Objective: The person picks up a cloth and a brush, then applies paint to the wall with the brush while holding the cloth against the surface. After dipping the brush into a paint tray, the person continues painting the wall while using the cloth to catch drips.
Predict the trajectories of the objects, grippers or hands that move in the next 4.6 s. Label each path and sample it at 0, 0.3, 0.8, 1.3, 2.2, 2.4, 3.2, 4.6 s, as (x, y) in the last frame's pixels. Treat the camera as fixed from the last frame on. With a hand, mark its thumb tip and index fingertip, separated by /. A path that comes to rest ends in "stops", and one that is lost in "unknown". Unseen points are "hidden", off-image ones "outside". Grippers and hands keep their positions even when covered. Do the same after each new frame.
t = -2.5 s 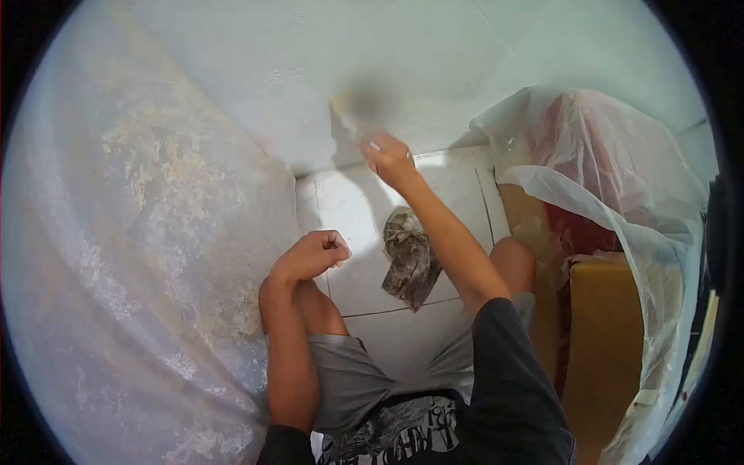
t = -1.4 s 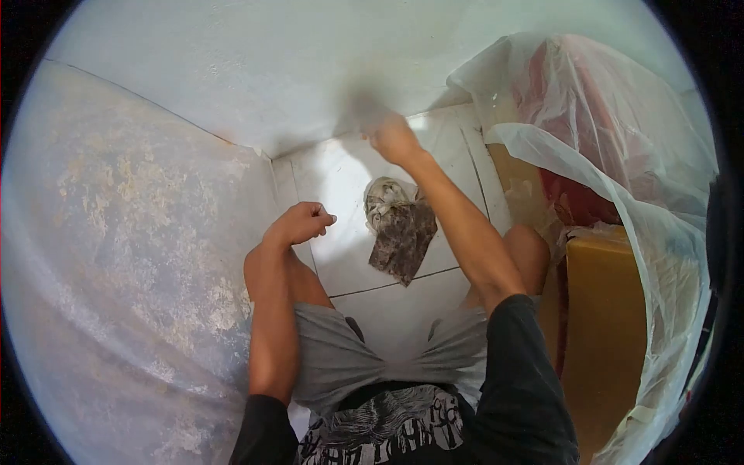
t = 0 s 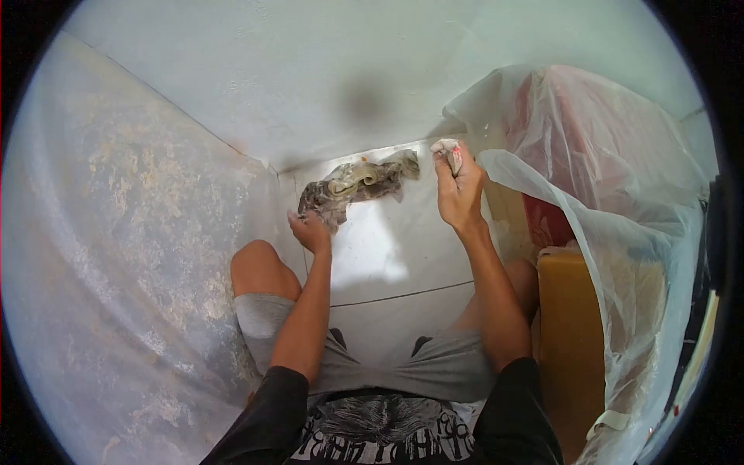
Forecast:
paint-covered paintbrush: (449, 153) (448, 161) (467, 159) (454, 160) (615, 416) hidden hidden hidden
dirty striped rag: (351, 186) (351, 189) (365, 177) (393, 194) (401, 190) stops
left hand: (307, 209)/(291, 210) (347, 190)/(331, 177) (352, 138)/(349, 134) (390, 216)/(386, 190) (412, 147)/(415, 140) (478, 116)/(477, 106) (477, 115)/(481, 128) (368, 202)/(340, 180)

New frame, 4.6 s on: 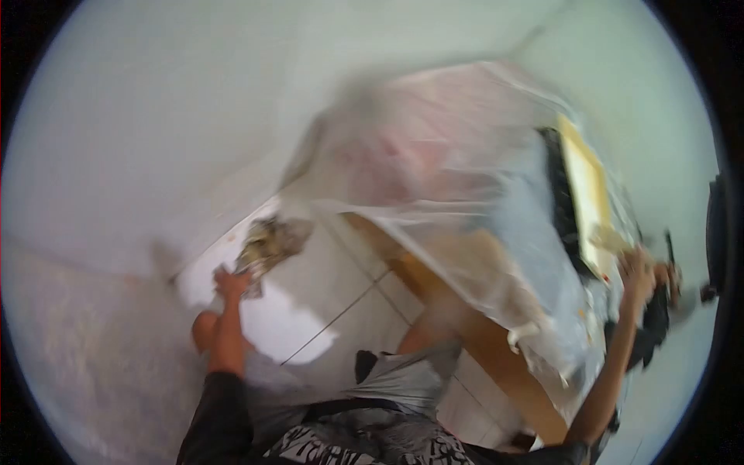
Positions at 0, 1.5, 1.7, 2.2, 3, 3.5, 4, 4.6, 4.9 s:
paint-covered paintbrush: (618, 246) (285, 212) (287, 213) (288, 209) (288, 163) (285, 204) (282, 177) (283, 183) (277, 192)
dirty striped rag: (269, 246) (279, 285) stops
left hand: (251, 273)/(221, 265) (259, 290)/(244, 282) stops
right hand: (638, 254)/(635, 247) (301, 222)/(296, 220) (302, 221)/(298, 220) (300, 212)/(298, 214) (301, 177)/(299, 173) (292, 203)/(292, 205) (297, 183)/(296, 180) (294, 184)/(295, 182) (288, 202)/(289, 199)

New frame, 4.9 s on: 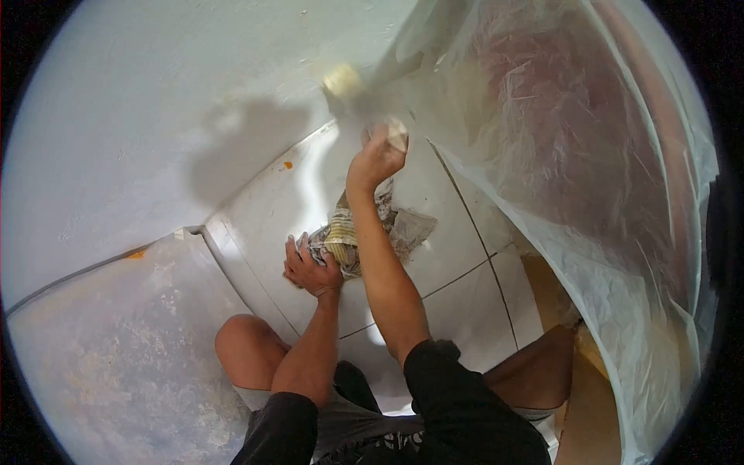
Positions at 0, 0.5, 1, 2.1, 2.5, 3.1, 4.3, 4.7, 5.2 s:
paint-covered paintbrush: (363, 102) (366, 117) (352, 117) (356, 98) (352, 131) (357, 121) (351, 76) (363, 119) (353, 85)
right hand: (384, 123)/(386, 117) (378, 121)/(381, 119) (376, 127)/(379, 124) (372, 106)/(379, 103) (361, 131)/(366, 129) (373, 126)/(380, 125) (380, 106)/(388, 105) (379, 119)/(385, 115) (385, 110)/(381, 105)

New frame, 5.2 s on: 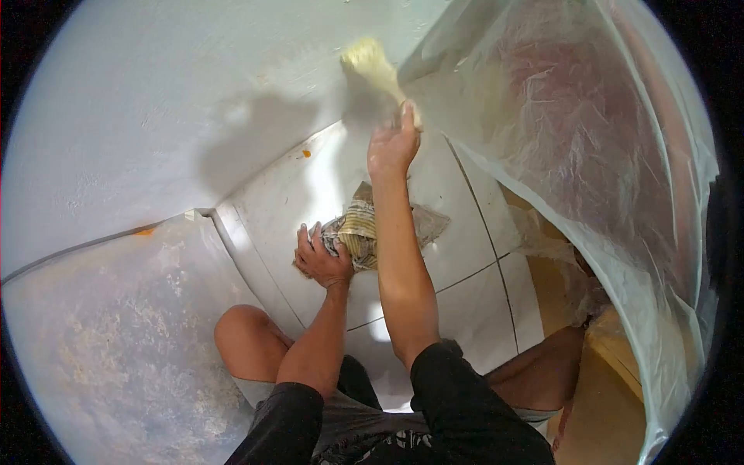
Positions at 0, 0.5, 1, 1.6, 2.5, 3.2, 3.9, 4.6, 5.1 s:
paint-covered paintbrush: (382, 79) (382, 59) (372, 140) hidden hidden hidden hidden hidden hidden
dirty striped rag: (365, 229) (366, 230) (365, 231) (376, 228) (387, 233) (394, 289) (387, 293) stops
left hand: (336, 243)/(317, 225) (337, 246)/(317, 226) (336, 245)/(317, 229) (337, 243)/(314, 232) (364, 248)/(363, 222) (384, 266)/(387, 256) (348, 242)/(320, 216) (342, 236)/(322, 217) (342, 234)/(322, 217)
right hand: (412, 106)/(408, 101) (407, 58)/(416, 56) (393, 137)/(396, 136) unknown

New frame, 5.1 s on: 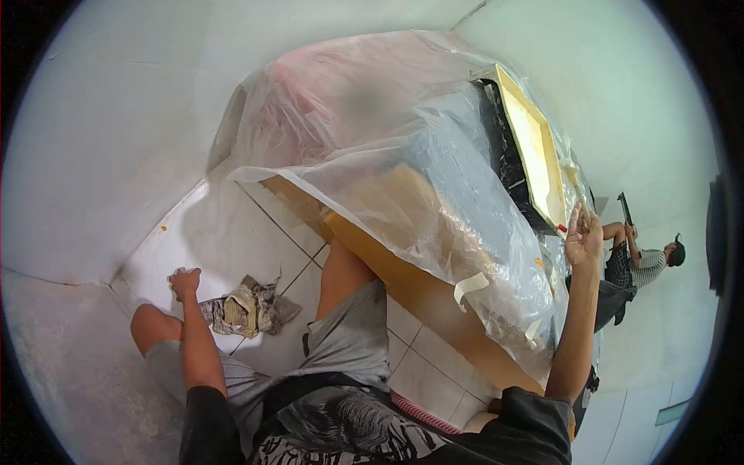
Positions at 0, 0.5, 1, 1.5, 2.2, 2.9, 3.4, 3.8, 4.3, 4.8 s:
paint-covered paintbrush: (579, 196) (578, 169) (182, 202) (194, 219) (176, 175) (187, 197) (189, 180) (192, 186) (189, 192) (175, 176)
left hand: (197, 273)/(182, 268) (195, 273)/(172, 273) (192, 285)/(166, 285) (192, 283)/(169, 283) unknown
right hand: (593, 212)/(584, 208) (570, 218)/(563, 192) (202, 209)/(198, 208) (203, 223)/(203, 223) (185, 180)/(187, 179) (194, 196)/(194, 196) (199, 183)/(198, 182) (200, 186)/(200, 189) (200, 192)/(198, 191) (179, 179)/(180, 175)

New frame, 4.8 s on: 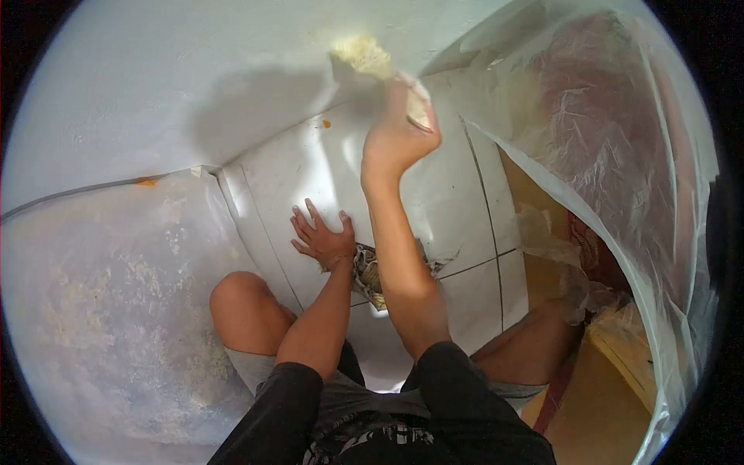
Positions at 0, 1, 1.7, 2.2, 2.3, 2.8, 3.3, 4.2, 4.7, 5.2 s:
paint-covered paintbrush: (386, 74) (378, 55) (348, 74) (363, 120) (367, 114) (347, 97) (372, 67) (351, 92) (346, 113) (367, 45)
right hand: (393, 85)/(397, 78) (389, 77)/(393, 65) (350, 90)/(361, 78) (365, 122)/(369, 118) (367, 116)/(372, 114) (358, 107)/(365, 101) (379, 79)/(380, 76) (351, 91)/(362, 82) (351, 120)/(359, 113) (385, 65)/(388, 48)

